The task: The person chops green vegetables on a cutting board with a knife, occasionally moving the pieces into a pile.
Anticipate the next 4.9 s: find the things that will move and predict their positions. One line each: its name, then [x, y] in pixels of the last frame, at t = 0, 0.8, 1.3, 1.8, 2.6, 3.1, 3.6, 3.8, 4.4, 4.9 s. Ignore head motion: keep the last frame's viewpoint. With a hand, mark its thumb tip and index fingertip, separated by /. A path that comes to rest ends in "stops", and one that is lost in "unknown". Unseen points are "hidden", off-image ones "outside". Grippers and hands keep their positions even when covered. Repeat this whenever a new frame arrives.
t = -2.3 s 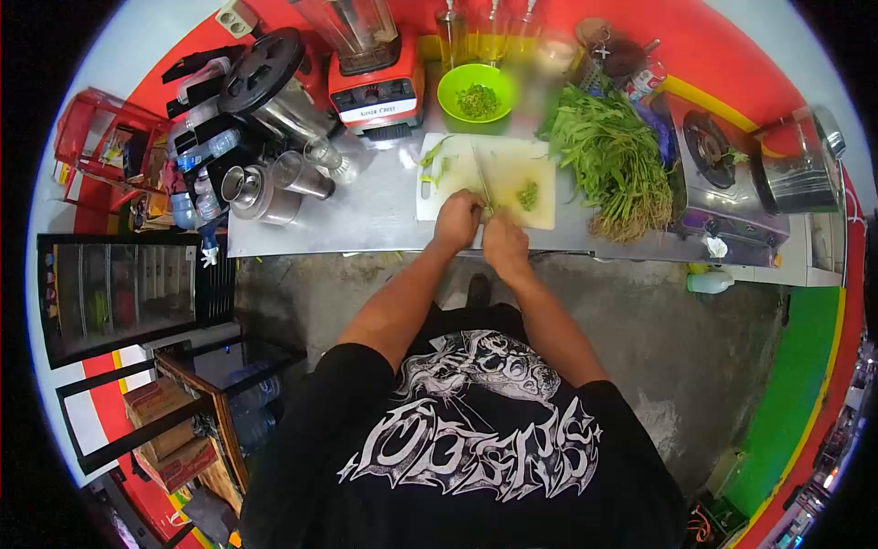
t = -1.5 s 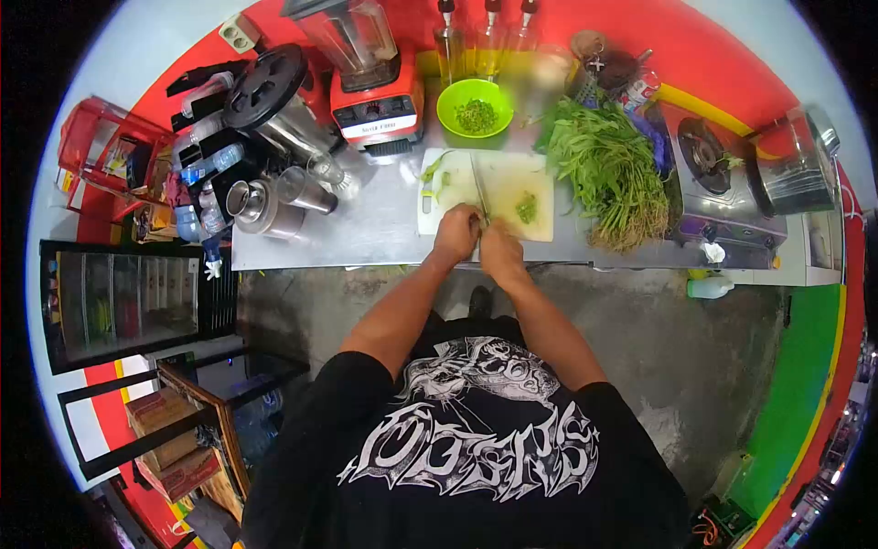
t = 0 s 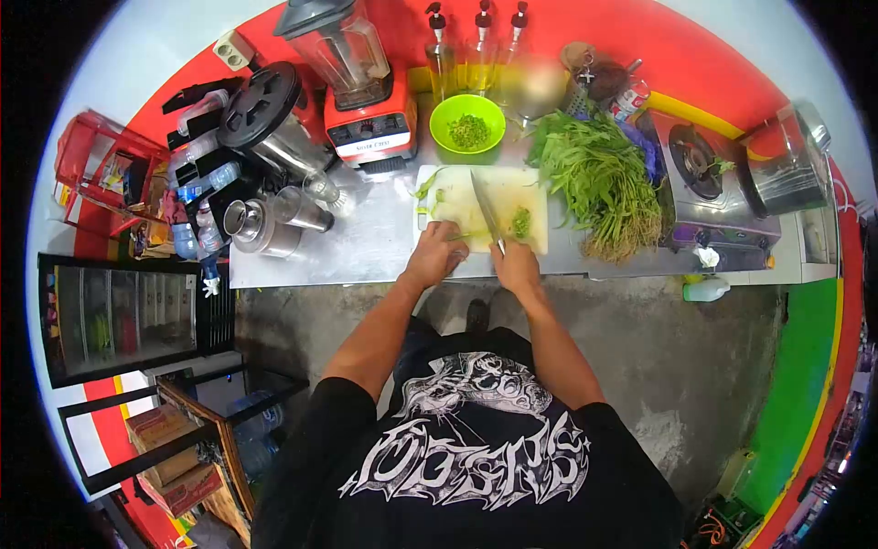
green vegetable stem piece: [462, 236] [479, 228] [461, 238] stops
left hand: [458, 258]/[466, 251] [480, 233]/[482, 228] [462, 245]/[459, 235] [466, 236]/[464, 230] stops
right hand: [492, 242]/[503, 248] [506, 246]/[515, 249] [496, 243]/[504, 244] [499, 242]/[508, 248] [490, 254]/[498, 247] [486, 249]/[494, 254] [485, 245]/[494, 244] [483, 246]/[493, 242] [481, 246]/[492, 244] [477, 255]/[488, 250]

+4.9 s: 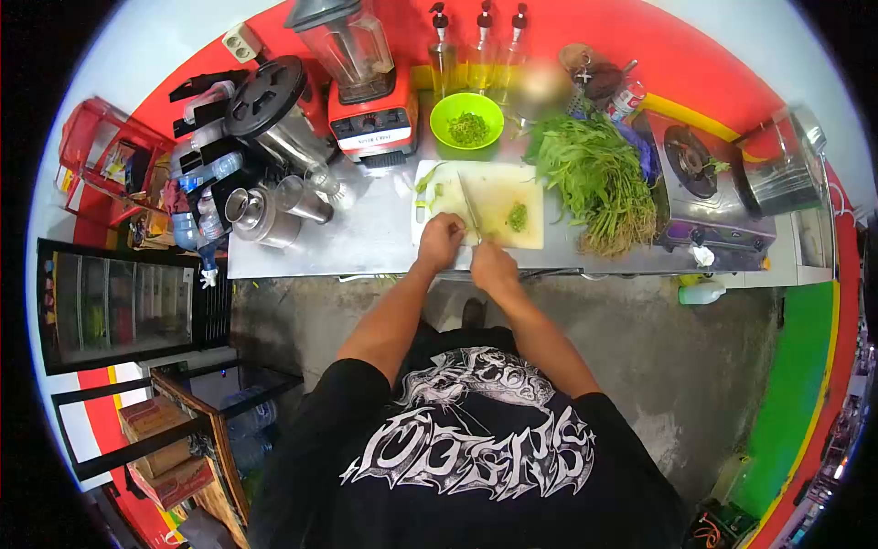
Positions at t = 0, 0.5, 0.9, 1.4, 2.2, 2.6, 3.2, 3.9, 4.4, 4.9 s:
kitchen knife: [472, 210] [464, 204] [462, 201] [463, 206] [456, 201] [455, 201] [456, 203] [506, 203] [492, 209] [489, 205]
green vegetable stem piece: [464, 229] [463, 230] [461, 230] [461, 231] [462, 228] [461, 227] [459, 229] [491, 226] stops
left hand: [462, 231]/[459, 224] [459, 228]/[460, 225] [455, 227]/[459, 225] [454, 226]/[458, 224] [455, 229]/[456, 225] [454, 228]/[456, 225] [454, 228]/[457, 227] [486, 225]/[486, 220] stops
right hand: [474, 247]/[485, 243] [474, 241]/[482, 239] [475, 240]/[481, 235] [473, 247]/[478, 242] [474, 249]/[476, 238] [470, 244]/[475, 235] [465, 242]/[472, 238] [504, 236]/[517, 238] [494, 239]/[504, 243] [498, 242]/[501, 241]

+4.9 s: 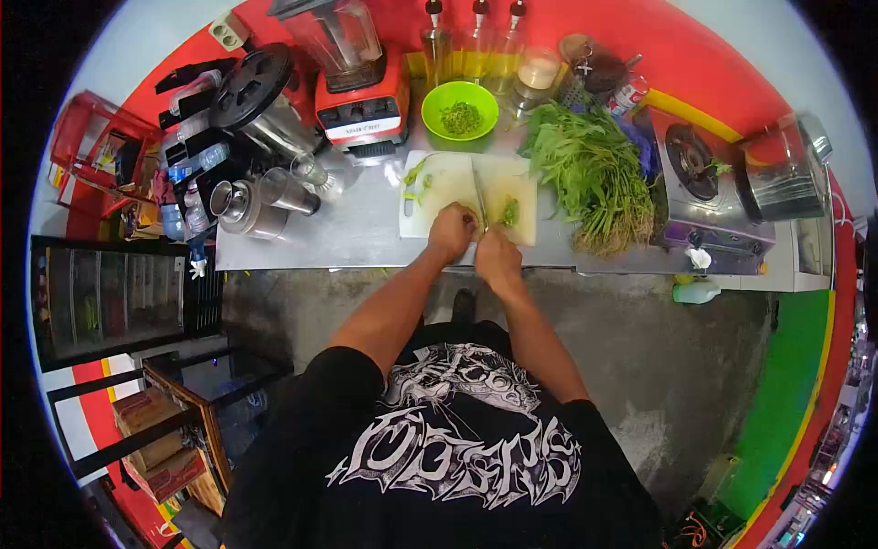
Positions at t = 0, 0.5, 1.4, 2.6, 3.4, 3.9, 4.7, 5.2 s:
kitchen knife: [480, 199] [479, 199] [476, 196] [480, 197] [503, 197] [491, 197] [502, 210] [503, 207]
short green vegetable piece: [410, 195] [410, 195] [410, 195] [410, 195] [410, 195] [411, 195] [442, 201] [461, 206]
left hand: [472, 221]/[472, 217] [473, 220]/[473, 219] [471, 220]/[470, 218] [469, 225]/[468, 224] [454, 232]/[452, 229] [414, 204]/[417, 191] [431, 207]/[433, 200] [469, 208]/[468, 203]
right hand: [488, 238]/[492, 236] [486, 240]/[493, 234] [484, 244]/[489, 231] [482, 235]/[490, 232] [497, 230]/[508, 233] [501, 237]/[513, 239] [510, 252]/[522, 250] [512, 245]/[523, 249]

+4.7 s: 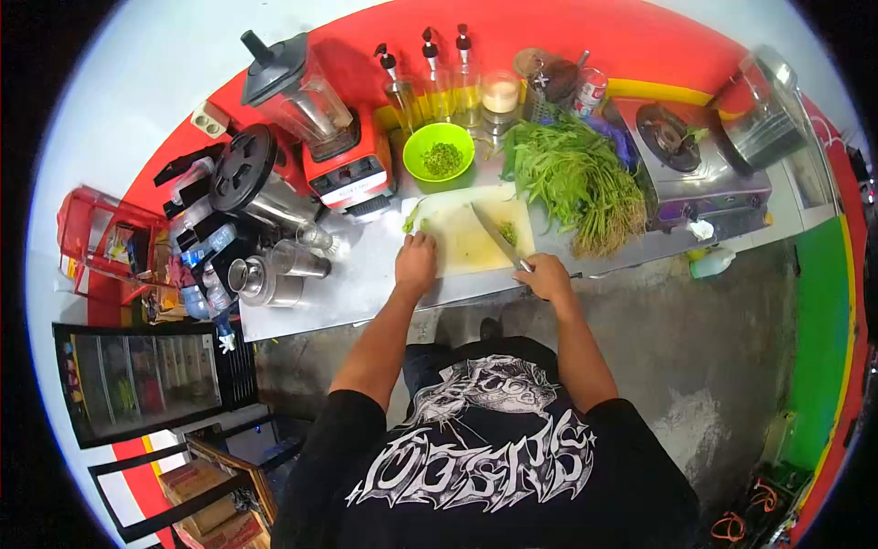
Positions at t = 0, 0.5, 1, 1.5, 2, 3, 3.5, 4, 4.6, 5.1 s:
kitchen knife: [498, 236] [498, 233] [483, 230] [479, 230] [476, 230] [473, 229] stops
short green vegetable piece: [440, 241] [460, 241] [476, 248] stops
left hand: [432, 249]/[432, 242] [467, 242]/[465, 238] [479, 249]/[480, 245] [473, 255]/[479, 246] [473, 248]/[476, 246] [470, 249]/[472, 247] stops
right hand: [515, 273]/[526, 269] [514, 267]/[526, 268] [492, 265]/[504, 262] [497, 268]/[501, 262] [490, 269]/[498, 266] stops

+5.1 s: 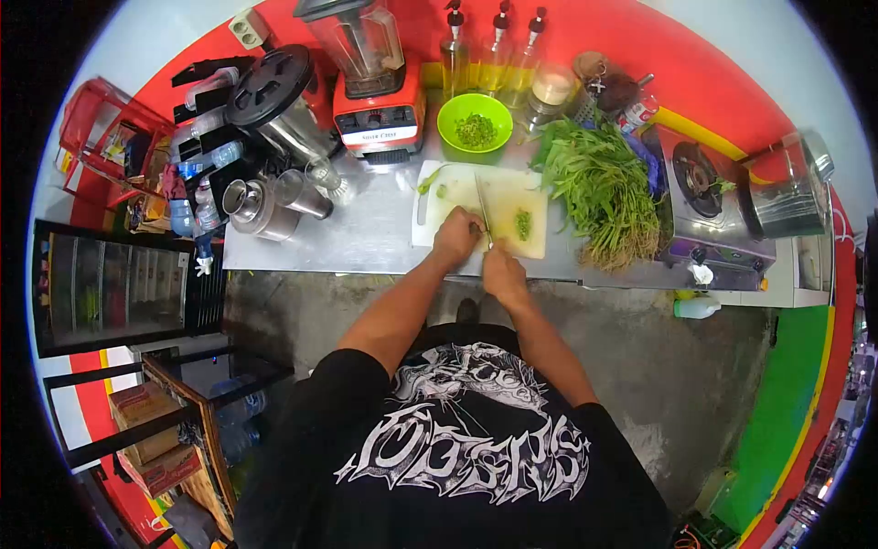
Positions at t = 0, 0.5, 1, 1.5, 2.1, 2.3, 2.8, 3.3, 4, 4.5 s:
kitchen knife: [484, 210] [482, 208] [482, 207] [482, 210] [480, 209] [478, 207] [479, 210] [478, 205] [487, 209] [513, 214]
right hand: [491, 254]/[499, 248] [491, 250]/[498, 244] [489, 251]/[497, 248] [490, 250]/[496, 247] [492, 259]/[497, 246] [492, 251]/[497, 244] [489, 253]/[495, 244] [488, 255]/[493, 245] [483, 247]/[497, 244] [509, 251]/[518, 252]

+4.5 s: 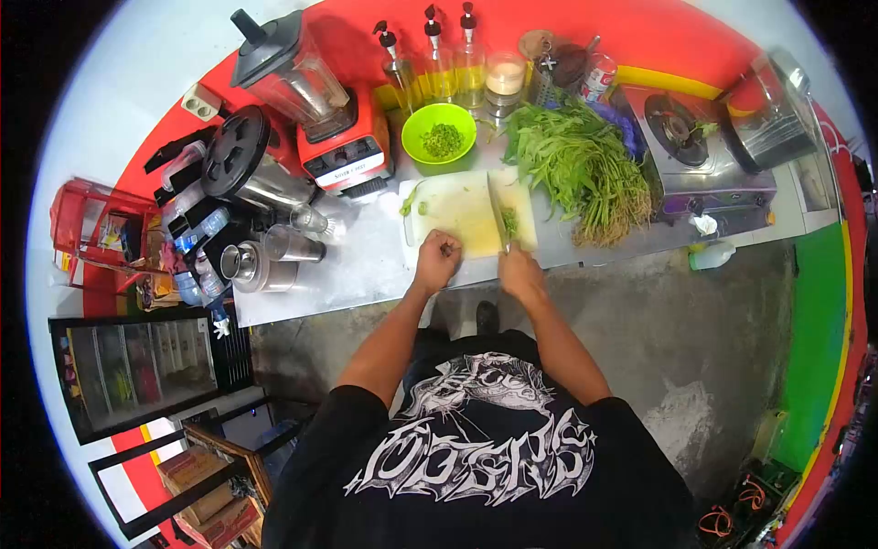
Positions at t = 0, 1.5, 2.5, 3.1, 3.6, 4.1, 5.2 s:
kitchen knife: [497, 214] [475, 214] [473, 218] [471, 218] [468, 217] stops
small green vegetable chunk: [423, 207] [467, 237] [466, 237] [469, 242] stops
left hand: [458, 246]/[457, 245] [468, 242]/[471, 236] [466, 241]/[466, 236] [466, 246]/[470, 241] [460, 243]/[466, 238] [458, 243]/[463, 239] [464, 242]/[412, 214]
right hand: [500, 251]/[511, 249] [487, 251]/[496, 246] [490, 262]/[496, 250] [487, 264]/[492, 251] [485, 258]/[489, 247] [480, 260]/[484, 252] [475, 258]/[481, 252]

